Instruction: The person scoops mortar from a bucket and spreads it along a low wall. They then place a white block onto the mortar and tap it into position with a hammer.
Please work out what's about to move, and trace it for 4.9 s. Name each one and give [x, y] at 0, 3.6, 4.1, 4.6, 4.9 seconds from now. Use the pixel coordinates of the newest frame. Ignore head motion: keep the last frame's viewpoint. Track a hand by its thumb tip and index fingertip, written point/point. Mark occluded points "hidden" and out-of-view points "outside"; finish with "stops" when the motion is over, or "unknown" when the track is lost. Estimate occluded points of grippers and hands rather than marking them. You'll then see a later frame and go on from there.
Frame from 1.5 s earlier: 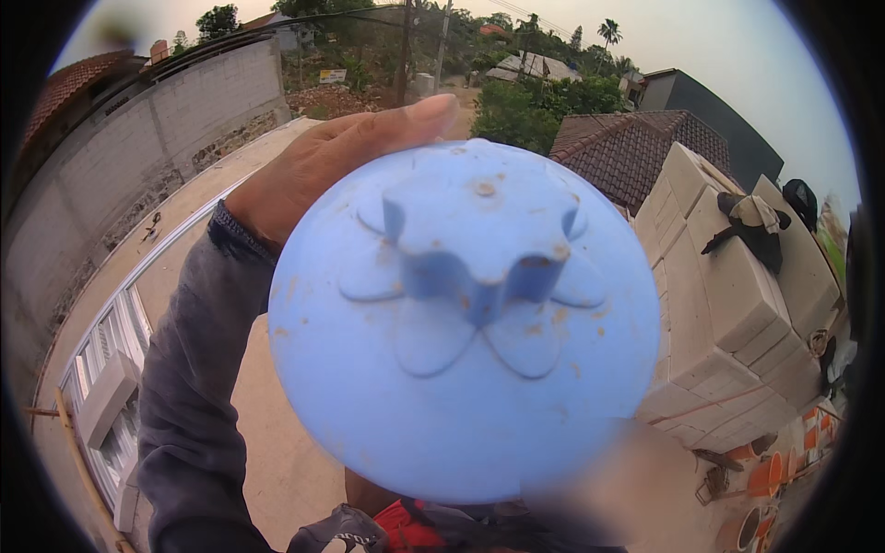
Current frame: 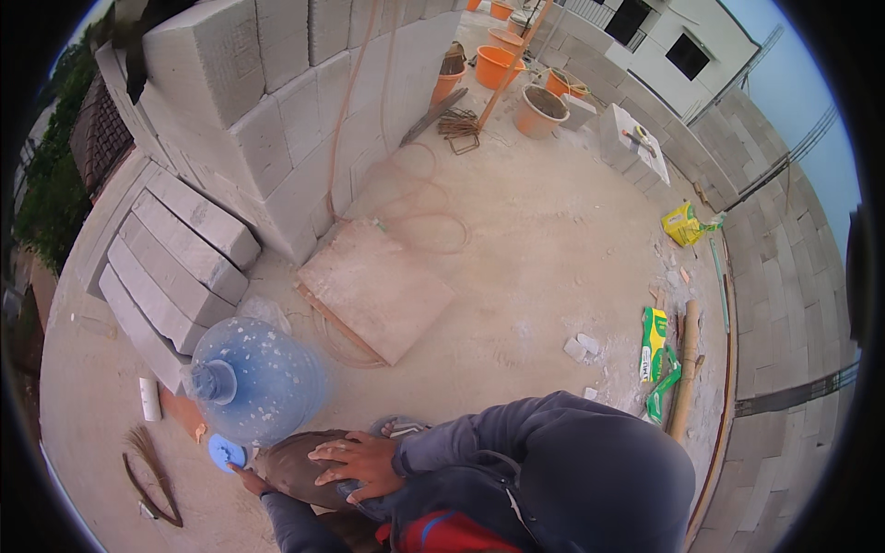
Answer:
right hand: [358, 500]/[321, 480] [696, 80]/[694, 82] [665, 84]/[664, 88] [647, 74]/[645, 76] [642, 86]/[640, 89]

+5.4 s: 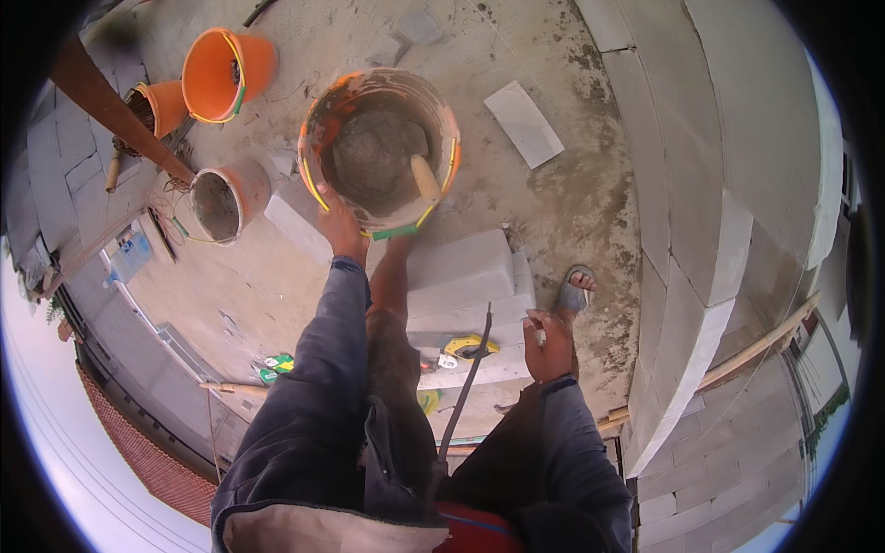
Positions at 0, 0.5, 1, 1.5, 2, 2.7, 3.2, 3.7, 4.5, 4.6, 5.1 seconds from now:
orange mortar bucket with yellow handle: [379, 152] [555, 255] [612, 263] [604, 243] [607, 247] [614, 256] [611, 242] [613, 245] [616, 253] [619, 256] [620, 260]
trowel with wooden handle: [419, 163] [534, 274] [613, 254] [563, 246] [559, 236] [543, 239] [548, 222] [548, 230] [628, 226] [628, 245] [590, 256]
left hand: [321, 184]/[343, 187] [460, 240]/[463, 256] [598, 222]/[567, 233] [611, 196]/[579, 197] [609, 205]/[577, 205] [623, 216]/[592, 211] [634, 199]/[600, 193] [636, 208]/[602, 199] [641, 220]/[606, 205] [643, 228]/[607, 210] [640, 230]/[609, 216]
right hand: [529, 323]/[532, 313] [540, 307]/[560, 296] [623, 302]/[634, 275] [574, 282]/[586, 263] [578, 284]/[582, 263] [576, 269]/[565, 269] [585, 275]/[587, 258] [585, 279]/[587, 260] [637, 281]/[643, 265] [631, 286]/[635, 273] [609, 291]/[612, 282]

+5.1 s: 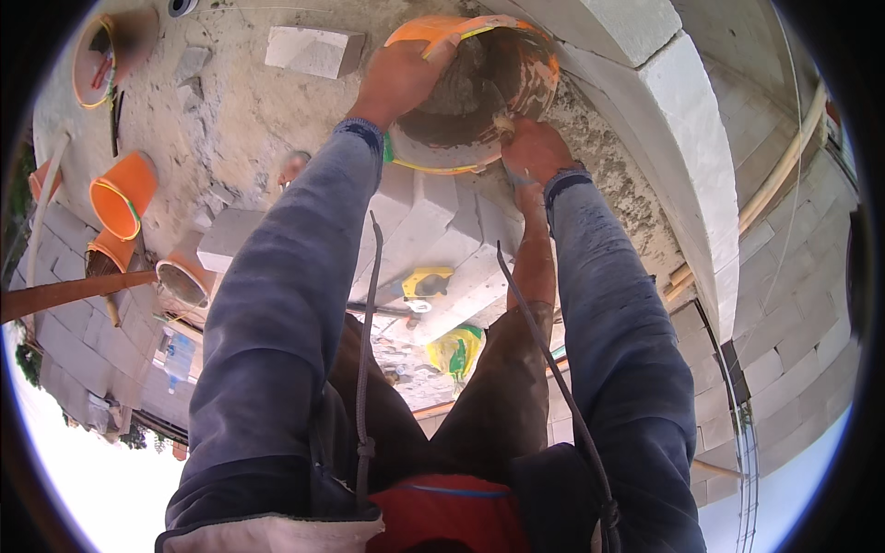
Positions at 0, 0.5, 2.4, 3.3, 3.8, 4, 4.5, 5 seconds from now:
trowel with wooden handle: [499, 111] [461, 122] [440, 137] [470, 93] [503, 88] [462, 135] [455, 130] [469, 100]
left hand: [453, 39]/[426, 56] [429, 32]/[405, 55] [449, 50]/[422, 74] [446, 42]/[421, 64] [437, 49]/[415, 74] [439, 49]/[418, 74] [435, 53]/[412, 86] [422, 48]/[399, 85]
right hand: [514, 136]/[518, 123] [474, 144]/[476, 124] [446, 168]/[451, 139] [475, 127]/[475, 103] [502, 126]/[501, 102] [469, 157]/[472, 136] [466, 140]/[461, 136] [472, 126]/[473, 113]

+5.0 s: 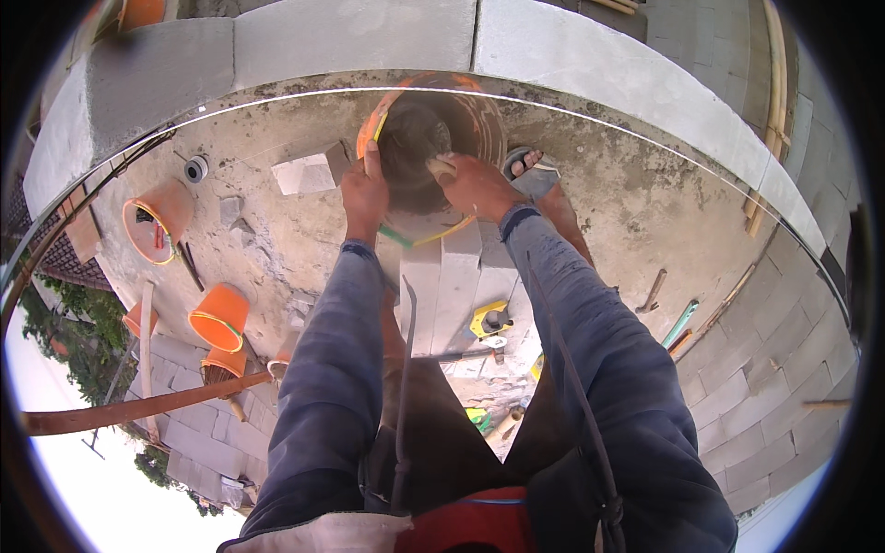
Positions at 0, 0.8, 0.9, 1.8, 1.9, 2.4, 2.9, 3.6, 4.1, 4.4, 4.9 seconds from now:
orange mortar bucket with yellow handle: [431, 155] [433, 159] [434, 154] [433, 156] [437, 160] [383, 230] [417, 254] [401, 231] [300, 242] [290, 251] [319, 247]
trowel with wooden handle: [437, 158] [445, 181] [441, 147] [454, 147] [467, 154] [437, 222] [477, 267] [447, 202] [285, 208] [253, 214] [253, 214]
left hand: [371, 142]/[378, 173] [375, 140]/[380, 168] [384, 137]/[385, 164] [397, 140]/[399, 171] [401, 147]/[398, 179] [361, 232]/[357, 266] [377, 282]/[377, 305] [368, 266]/[394, 284] [282, 278]/[307, 290] [267, 288]/[291, 296] [290, 288]/[312, 299]
right hand: [448, 178]/[448, 165] [459, 199]/[450, 184] [455, 177]/[445, 160] [473, 182]/[474, 163] [475, 183]/[478, 167] [463, 250]/[459, 215] [499, 288]/[493, 256] [509, 218]/[495, 170] [352, 174]/[347, 133] [273, 78]/[296, 37] [282, 81]/[305, 35]

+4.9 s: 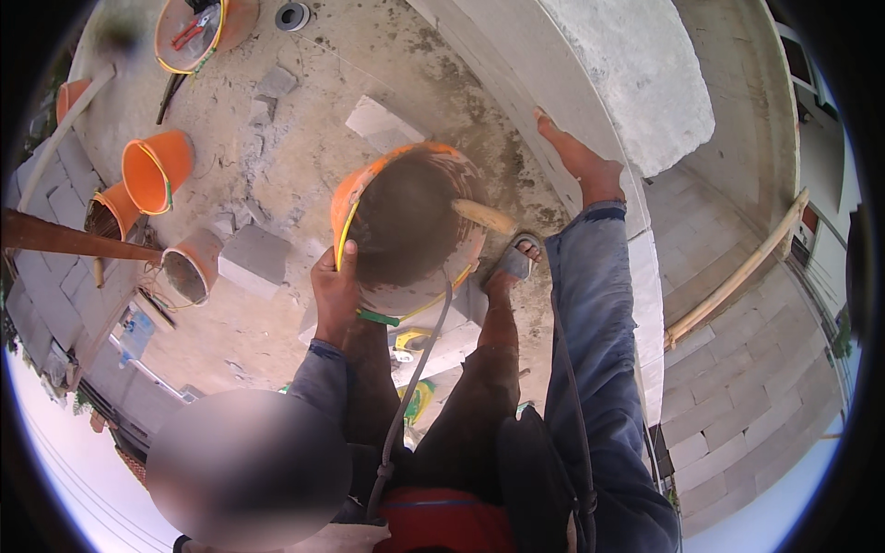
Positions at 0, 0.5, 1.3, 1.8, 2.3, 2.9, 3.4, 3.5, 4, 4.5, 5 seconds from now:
orange mortar bucket with yellow handle: [408, 231] [414, 234] [468, 272] [483, 332] [481, 517] outside outside outside outside outside outside
trowel with wooden handle: [470, 210] [470, 210] [521, 271] [527, 334] [530, 516] outside outside outside outside outside outside
left hand: [352, 241]/[356, 262] [356, 244]/[360, 265] [409, 272]/[395, 301] [428, 333]/[405, 357] [395, 547]/[359, 521] outside unknown
right hand: [529, 116]/[554, 96] [526, 117]/[552, 85] [514, 298]/[536, 268] [521, 331]/[532, 313] [548, 464]/[551, 444] [516, 544]/[523, 525] outside/[548, 550] outside outside [628, 521]/[642, 505] [577, 511]/[586, 498]

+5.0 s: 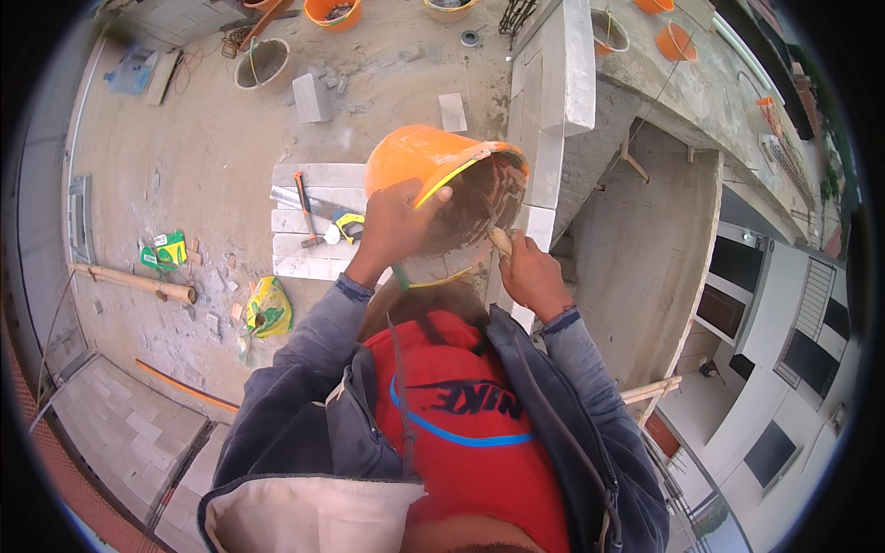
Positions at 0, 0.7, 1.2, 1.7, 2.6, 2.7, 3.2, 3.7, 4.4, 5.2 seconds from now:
orange mortar bucket with yellow handle: [448, 202] [408, 349] [420, 340] [472, 220] [486, 167] [479, 169] [465, 186] [467, 199] [477, 222] [495, 220]
trowel with wooden handle: [495, 232] [439, 337] [445, 336] [481, 256] [548, 182] [547, 193] [542, 222] [538, 212] [517, 260] [496, 259]
left hand: [450, 190]/[413, 213] [378, 324]/[355, 344] [391, 324]/[364, 343] [432, 208]/[419, 231] [451, 148]/[446, 163] [447, 150]/[442, 165] [438, 162]/[431, 177] [439, 177]/[431, 192] [457, 200]/[444, 213] [473, 196]/[461, 209]
right hand: [501, 260]/[513, 242] [450, 355]/[460, 334] [454, 354]/[460, 334] [493, 282]/[495, 269] [536, 199]/[551, 191] [533, 209]/[550, 201] [528, 236]/[544, 230] [534, 221]/[536, 221] [508, 275]/[523, 264] [498, 284]/[498, 278]

